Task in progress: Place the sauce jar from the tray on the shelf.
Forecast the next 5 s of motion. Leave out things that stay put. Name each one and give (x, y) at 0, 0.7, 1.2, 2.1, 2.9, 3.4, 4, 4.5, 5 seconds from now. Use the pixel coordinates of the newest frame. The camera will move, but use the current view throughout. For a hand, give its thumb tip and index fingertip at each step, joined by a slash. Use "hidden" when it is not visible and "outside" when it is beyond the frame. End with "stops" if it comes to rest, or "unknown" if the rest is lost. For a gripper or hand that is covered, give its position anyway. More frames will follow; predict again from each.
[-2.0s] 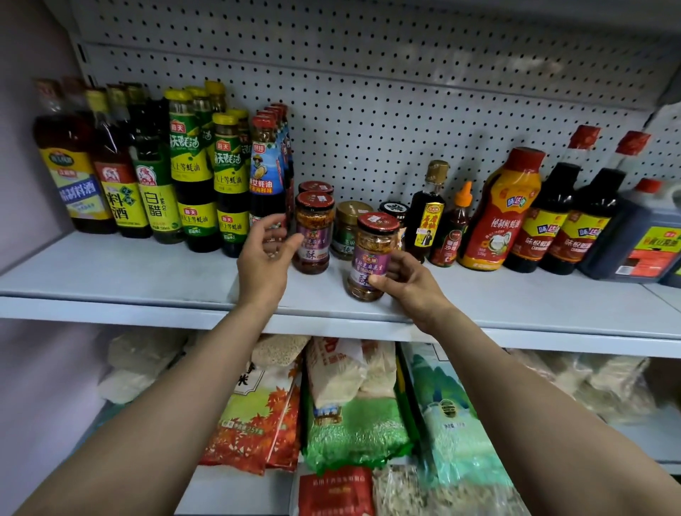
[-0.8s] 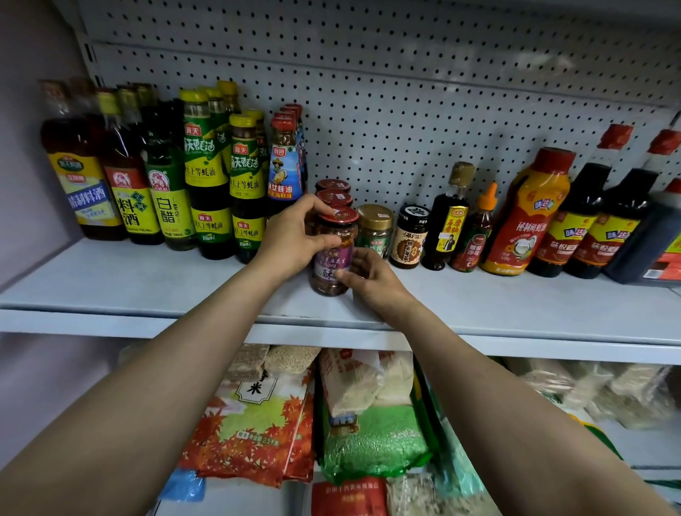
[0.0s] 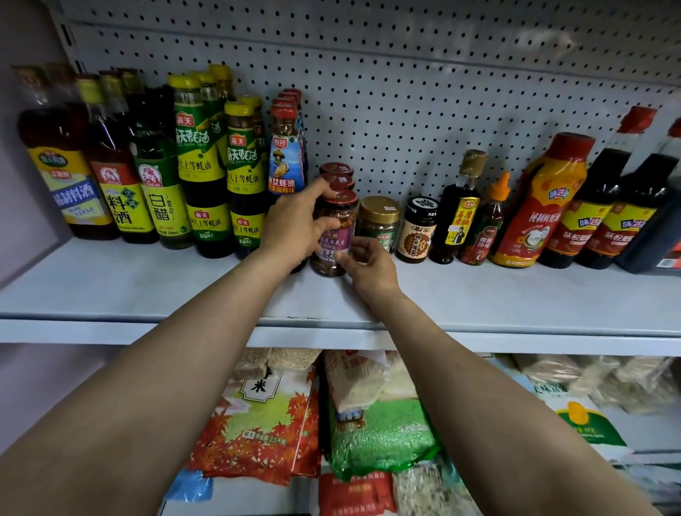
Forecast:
red-lidded sauce jar with purple label: (334, 234) (336, 230) (323, 225) stops
left hand: (338, 221)/(336, 199) (336, 224)/(325, 190) (406, 432)/(375, 385) outside outside outside outside outside outside
right hand: (335, 252)/(348, 242) (374, 270)/(391, 256) (463, 426)/(465, 370) outside outside outside outside outside outside

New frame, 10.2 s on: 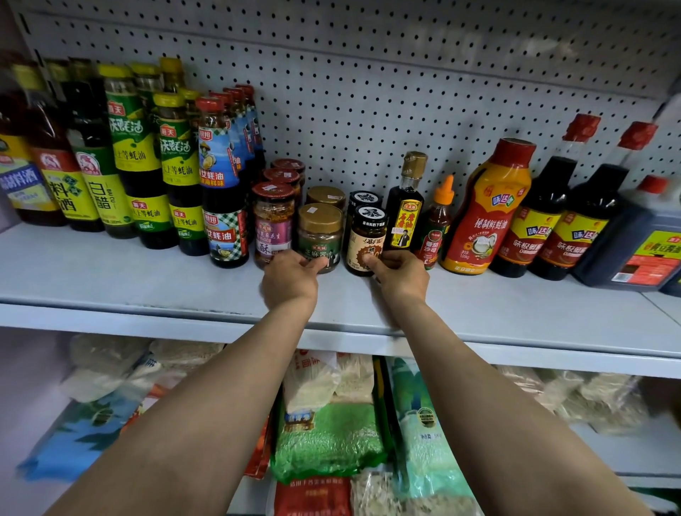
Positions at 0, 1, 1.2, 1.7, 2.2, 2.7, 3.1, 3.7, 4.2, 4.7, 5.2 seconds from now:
left hand: (326, 255)/(312, 270) (320, 248)/(310, 264) (296, 246)/(285, 261) (233, 249)/(214, 245) (240, 247)/(223, 247) (241, 246)/(221, 236) (241, 246)/(222, 241) (239, 244)/(221, 243) (238, 247)/(218, 245) (247, 323)/(227, 304) outside/(281, 504)
right hand: (364, 254)/(380, 257) (361, 247)/(380, 255) (355, 250)/(375, 257) (285, 256)/(328, 249) (271, 252)/(327, 247) (269, 250)/(331, 246) (273, 248)/(335, 246) (276, 249)/(335, 246) (283, 260)/(334, 250) (315, 351)/(345, 313) outside/(391, 482)

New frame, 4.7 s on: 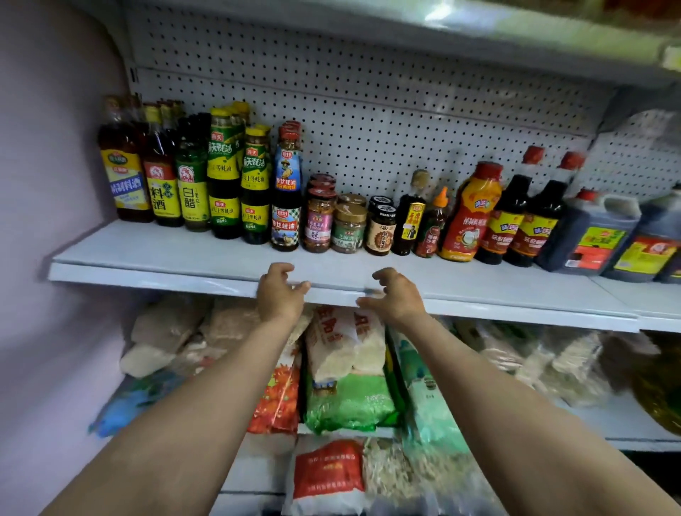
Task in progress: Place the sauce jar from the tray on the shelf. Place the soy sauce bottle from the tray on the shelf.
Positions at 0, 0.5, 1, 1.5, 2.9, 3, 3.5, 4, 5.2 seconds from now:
small red sauce bottle with orange nozzle: hidden outside outside outside outside outside outside outside (423, 257)
gold-capped soy sauce bottle with yellow label: hidden outside outside outside outside outside outside outside (492, 258)
left hand: (309, 283)/(293, 270) (357, 442)/(337, 405) outside/(335, 479) outside outside outside outside outside (434, 228)/(419, 226)
right hand: (358, 300)/(376, 277) (407, 438)/(412, 394) (415, 513)/(414, 469) outside outside outside outside outside (492, 223)/(488, 230)

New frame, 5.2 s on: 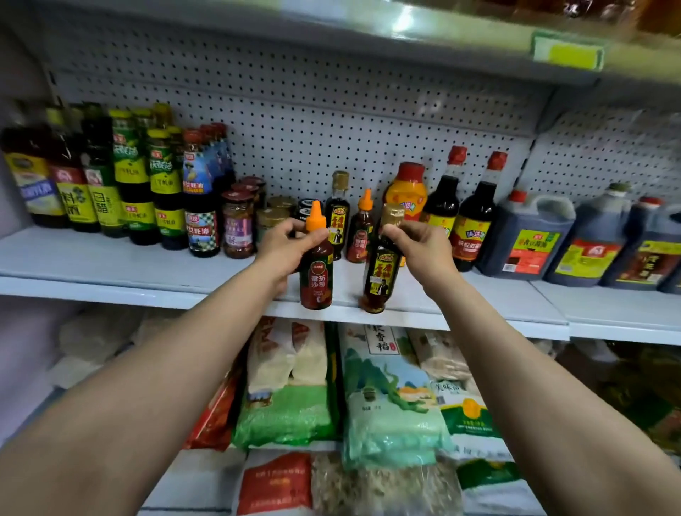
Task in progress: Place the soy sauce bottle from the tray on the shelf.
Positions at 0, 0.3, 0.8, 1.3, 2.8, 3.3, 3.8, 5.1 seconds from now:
small red sauce bottle with orange nozzle: (316, 263) (324, 255) (330, 252) (336, 252) (372, 235) stops
gold-capped soy sauce bottle with yellow label: (383, 263) (389, 254) (386, 252) (389, 252) (344, 238) (341, 233) (340, 229) (334, 219)
left hand: (327, 231)/(315, 230) (338, 227)/(326, 223) (342, 230)/(332, 223) (344, 267)/(330, 244) (350, 231)/(338, 200) (348, 228)/(334, 203) (347, 226)/(335, 206) (338, 216)/(329, 197)
right hand: (386, 226)/(383, 234) (395, 216)/(391, 225) (385, 257)/(387, 245) (384, 270)/(386, 259) (339, 258)/(354, 248) (341, 261)/(349, 262) (342, 251)/(346, 265) (337, 242)/(345, 263)

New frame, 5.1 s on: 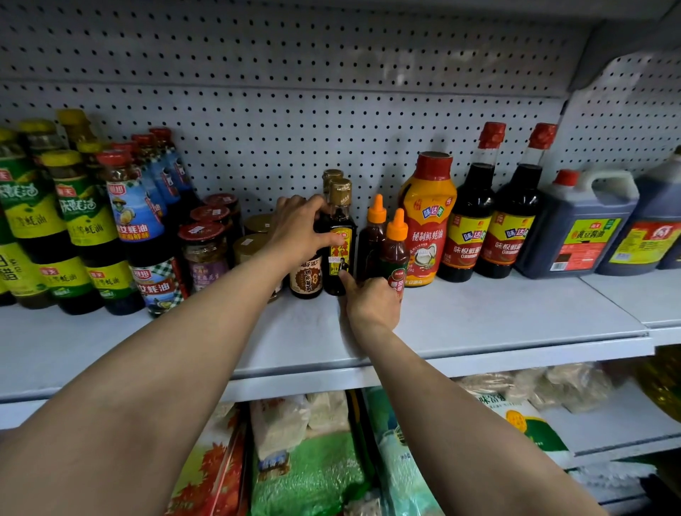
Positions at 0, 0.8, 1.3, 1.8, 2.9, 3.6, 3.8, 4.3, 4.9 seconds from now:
small red sauce bottle with orange nozzle: (393, 260) (394, 256) (392, 266) (389, 266) (379, 254) (376, 251) stops
left hand: (345, 237)/(327, 212) (347, 230)/(325, 205) (399, 245)/(390, 204) (399, 247)/(395, 208) (386, 233)/(383, 201) (377, 227)/(378, 193) (378, 227)/(378, 193) (348, 282)/(318, 235) (326, 459)/(305, 401)
right hand: (346, 269)/(359, 293) (370, 271)/(376, 307) (394, 289)/(401, 277) (396, 289)/(400, 274) (382, 273)/(390, 269) (377, 268)/(395, 285) (376, 268)/(396, 287) (385, 282)/(398, 293) (388, 462)/(399, 401)

